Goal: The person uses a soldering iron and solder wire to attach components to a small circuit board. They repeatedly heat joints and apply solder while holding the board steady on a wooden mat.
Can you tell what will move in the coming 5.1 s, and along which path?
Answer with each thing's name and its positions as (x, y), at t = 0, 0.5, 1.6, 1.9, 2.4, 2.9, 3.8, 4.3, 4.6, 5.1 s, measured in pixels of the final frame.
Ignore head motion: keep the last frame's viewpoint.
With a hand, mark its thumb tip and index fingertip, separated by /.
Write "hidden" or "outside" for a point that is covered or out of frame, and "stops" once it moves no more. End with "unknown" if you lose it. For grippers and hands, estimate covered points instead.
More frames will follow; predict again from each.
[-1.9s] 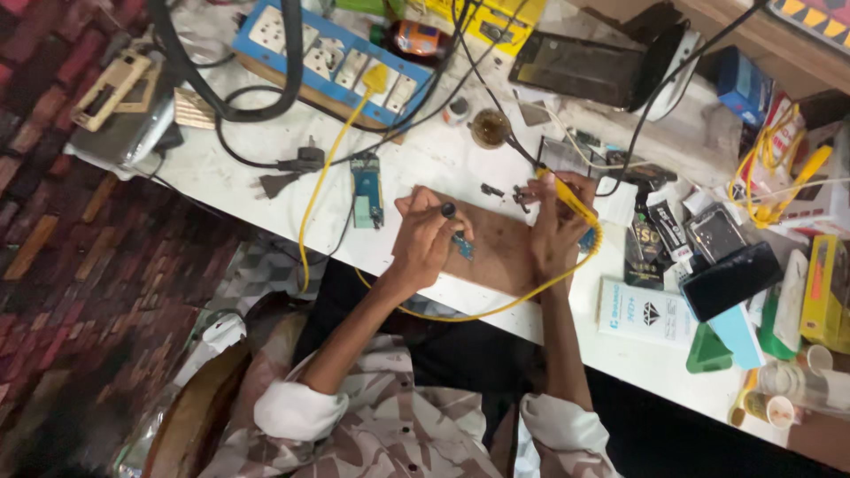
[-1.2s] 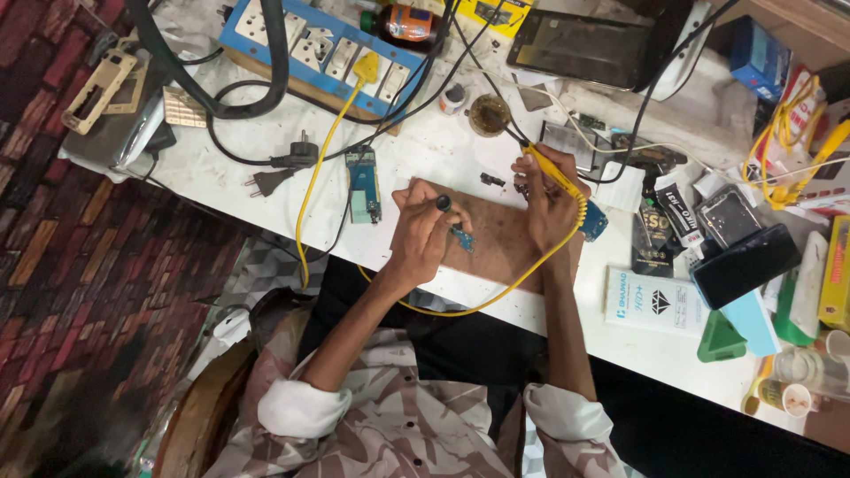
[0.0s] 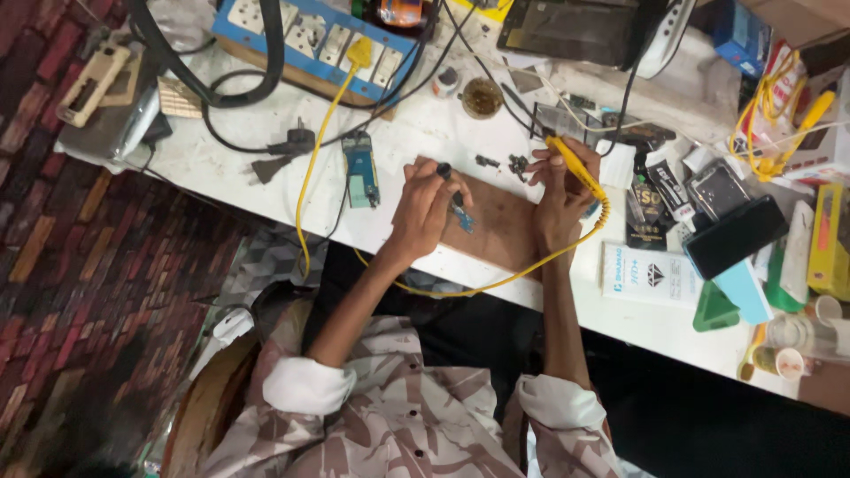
yellow soldering iron: (560, 149) (587, 268) (569, 242) (569, 246) (566, 241) (542, 201) (520, 195) (527, 192) (528, 194) (519, 197)
right hand: (559, 153)/(563, 140) (635, 273)/(602, 267) (609, 233)/(579, 239) (610, 241)/(580, 246) (612, 233)/(579, 240) (535, 181)/(543, 202) (503, 189)/(514, 201) (512, 189)/(522, 196) (511, 198)/(520, 196) (503, 202)/(512, 199)

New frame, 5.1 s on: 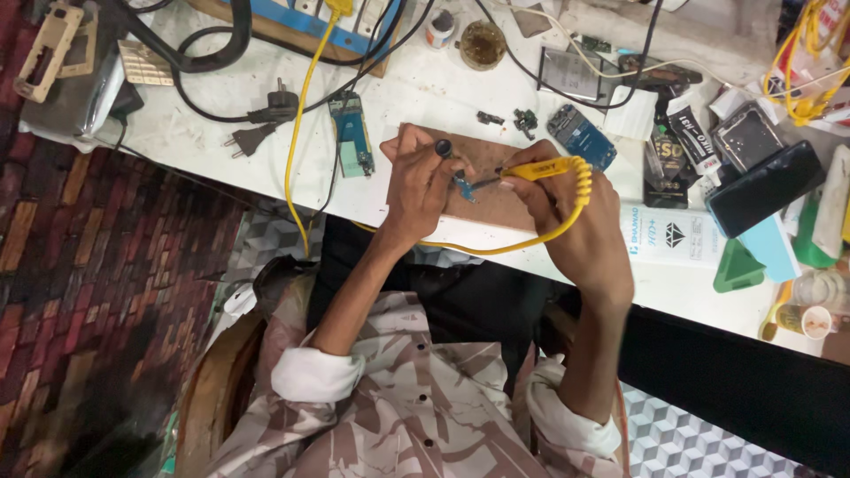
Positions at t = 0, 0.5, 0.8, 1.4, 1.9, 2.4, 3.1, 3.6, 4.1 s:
yellow soldering iron: (525, 171) (537, 169) (537, 175) (540, 169) (552, 183) (567, 85) (548, 86) (542, 87) (540, 99)
black precision screwdriver: (449, 159) (449, 157) (449, 159) (449, 156) (446, 158) (454, 165) (455, 174) stops
right hand: (506, 179)/(516, 174) (528, 178)/(536, 167) (519, 180)/(532, 183) (522, 165)/(534, 174) (558, 176)/(549, 186) (562, 90)/(570, 80) (546, 91)/(548, 79) (541, 93)/(546, 78) (536, 103)/(537, 83)

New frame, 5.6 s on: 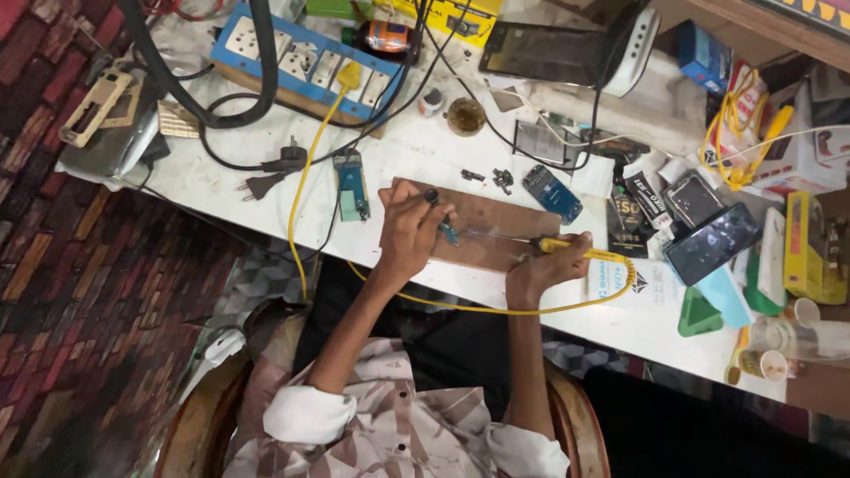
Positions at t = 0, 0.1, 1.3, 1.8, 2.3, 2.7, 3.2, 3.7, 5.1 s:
yellow soldering iron: (550, 246) (546, 244) (544, 239) (543, 240) (542, 239) (533, 238) (519, 214) (491, 211) (496, 212)
right hand: (590, 237)/(564, 243) (587, 237)/(558, 242) (587, 233)/(560, 240) (584, 233)/(557, 243) (581, 233)/(551, 242) (573, 225)/(541, 237) (542, 203)/(538, 199) (490, 192)/(491, 212) (488, 209)/(497, 206)

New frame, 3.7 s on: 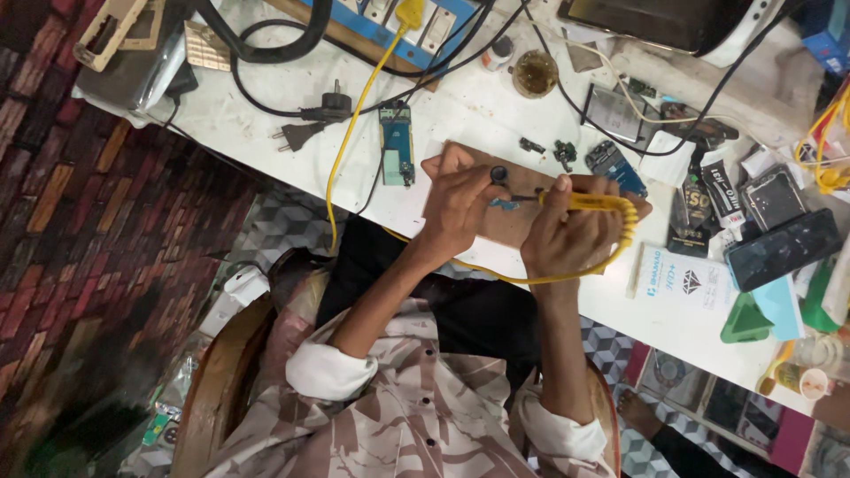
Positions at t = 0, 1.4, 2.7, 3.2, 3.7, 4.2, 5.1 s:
yellow soldering iron: (558, 199) (559, 198) (595, 178) (604, 176) (597, 150) (580, 141) (601, 145)
black precision screwdriver: (498, 181) (494, 181) (484, 174) (476, 157) (468, 172) (469, 167) (489, 187)
left hand: (495, 194)/(502, 181) (487, 191)/(496, 182) (487, 164)/(490, 170) (471, 148)/(497, 159) (465, 170)/(485, 183) (466, 158)/(485, 170) (491, 184)/(501, 199)
right hand: (562, 177)/(556, 199) (550, 194)/(560, 190) (593, 186)/(615, 177) (600, 188)/(619, 178) (595, 160)/(604, 142) (579, 156)/(585, 138) (595, 156)/(610, 145)

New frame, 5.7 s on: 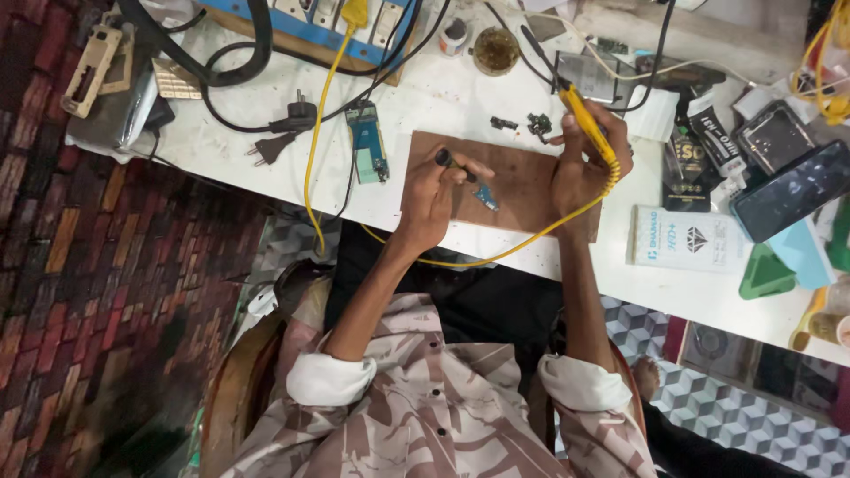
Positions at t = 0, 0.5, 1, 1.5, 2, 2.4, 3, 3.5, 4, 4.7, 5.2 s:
yellow soldering iron: (574, 102) (551, 106) (558, 108) (557, 106) (554, 114) (567, 118) (649, 197) (620, 201) (611, 202) (611, 198) (602, 194)
black precision screwdriver: (457, 166) (455, 166) (455, 163) (462, 168) (440, 163) (455, 150) (444, 139) (459, 143) (463, 152) stops
left hand: (457, 164)/(475, 170) (449, 175)/(458, 151) (449, 163)/(466, 163) (464, 167)/(484, 175) (438, 157)/(462, 156) (454, 147)/(474, 150) (443, 132)/(462, 142) (451, 145)/(471, 147) (455, 156)/(476, 155) (455, 161)/(468, 165) (457, 163)/(476, 166)
right hand: (569, 118)/(581, 105) (555, 127)/(555, 106) (557, 125)/(557, 102) (552, 121)/(559, 99) (564, 125)/(558, 111) (565, 138)/(575, 117) (684, 222)/(657, 205) (668, 199)/(634, 198) (659, 191)/(635, 194) (655, 186)/(631, 188) (651, 180)/(622, 193)

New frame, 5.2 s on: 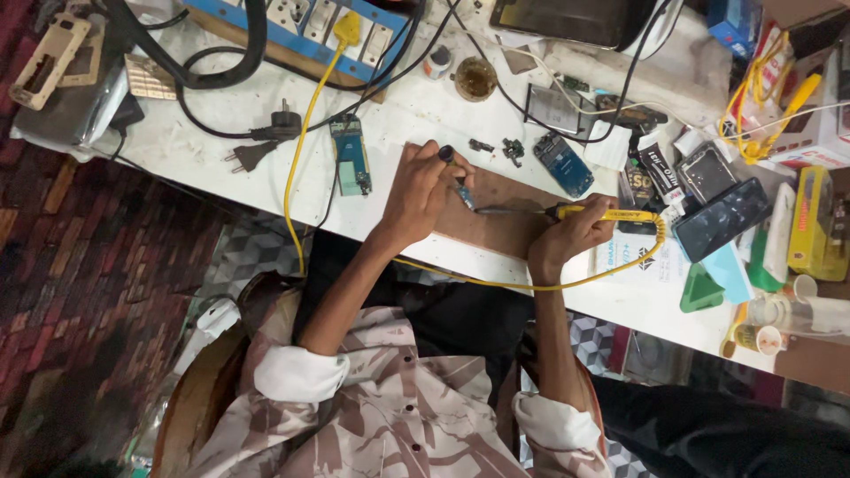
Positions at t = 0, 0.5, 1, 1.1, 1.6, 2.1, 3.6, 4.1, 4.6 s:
yellow soldering iron: (568, 211) (585, 210) (576, 210) (578, 212) (579, 212) (580, 213) (532, 121) (528, 123) (584, 182)
black precision screwdriver: (453, 167) (451, 164) (446, 166) (445, 166) (441, 168) (433, 164) (438, 173) stops
small blue circuit board: (465, 197) (457, 213) (456, 214) (456, 214) (456, 204) stops
left hand: (445, 178)/(462, 182) (443, 171)/(459, 169) (449, 164)/(459, 178) (443, 163)/(457, 176) (443, 165)/(455, 178) (435, 157)/(448, 168) (443, 164)/(455, 176) stops
right hand: (609, 199)/(585, 210) (622, 202)/(598, 204) (616, 205)/(592, 207) (615, 207)/(592, 208) (617, 208)/(593, 210) (617, 208)/(593, 210) (530, 125)/(537, 115) (525, 128)/(529, 121) (611, 193)/(593, 184)

